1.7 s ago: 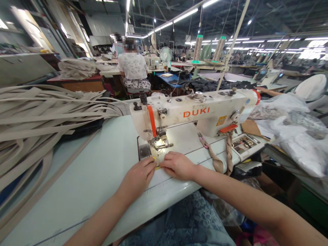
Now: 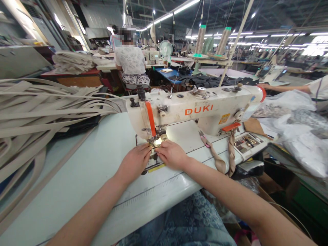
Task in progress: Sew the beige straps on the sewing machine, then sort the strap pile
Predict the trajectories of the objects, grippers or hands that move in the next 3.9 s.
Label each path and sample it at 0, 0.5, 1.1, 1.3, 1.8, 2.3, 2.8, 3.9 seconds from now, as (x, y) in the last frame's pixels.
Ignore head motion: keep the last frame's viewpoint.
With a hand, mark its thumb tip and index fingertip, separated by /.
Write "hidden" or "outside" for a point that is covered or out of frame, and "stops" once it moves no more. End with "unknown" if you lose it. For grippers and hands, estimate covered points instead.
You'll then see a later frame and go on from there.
beige strap: (153, 148) (153, 148) (151, 144) (149, 143) (127, 127) (109, 137) (111, 137) (111, 136)
left hand: (151, 151)/(154, 148) (151, 151)/(154, 147) (146, 146)/(150, 147) (146, 139)/(149, 142) (142, 151)/(142, 150) (144, 154)/(151, 151) (146, 153)/(153, 151) (145, 152)/(152, 149)

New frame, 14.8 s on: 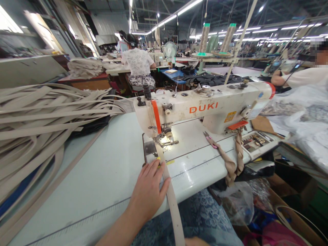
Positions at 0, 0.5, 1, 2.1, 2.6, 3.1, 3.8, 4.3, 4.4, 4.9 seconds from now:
beige strap: (171, 195) (171, 195) (171, 195) (168, 180) (163, 163) (161, 156) (159, 150) (158, 147) stops
left hand: (167, 177)/(165, 164) (168, 177)/(166, 164) (167, 177)/(165, 163) (166, 175)/(165, 163) (164, 168)/(163, 158) (161, 166)/(163, 158) (159, 161)/(162, 155) (158, 155)/(160, 150) (158, 154)/(160, 149) (157, 151)/(160, 148)

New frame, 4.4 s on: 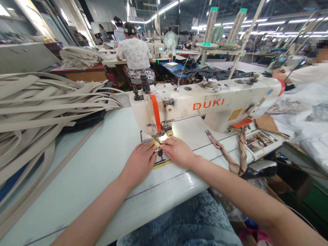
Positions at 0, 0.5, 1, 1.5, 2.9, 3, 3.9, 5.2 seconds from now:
beige strap: (158, 144) (157, 143) (157, 142) (158, 142) (117, 132) stops
pink thread snips: (213, 139) (213, 139) (213, 139) (213, 139) (213, 139) (213, 139) (169, 153) (211, 132)
left hand: (157, 152)/(159, 147) (156, 149)/(159, 146) (156, 148)/(160, 145) (155, 147)/(159, 144) (155, 146)/(156, 147) (155, 145)/(156, 147) (149, 144)/(149, 147) (154, 147)/(155, 146)
right hand: (163, 151)/(161, 150) (163, 151)/(162, 150) (162, 150)/(162, 151) (163, 150)/(162, 150) (166, 150)/(163, 148) (180, 145)/(175, 143) (173, 153)/(174, 152) (185, 145)/(183, 140)

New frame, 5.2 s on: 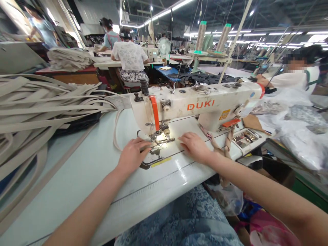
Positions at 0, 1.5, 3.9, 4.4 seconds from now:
beige strap: (115, 133) (115, 132) (167, 187) (167, 186)
left hand: (151, 146)/(152, 146) (150, 143)/(152, 144) (157, 162)/(155, 153) (162, 162)/(157, 152)
right hand: (181, 144)/(178, 139) (158, 151)/(157, 149) unknown

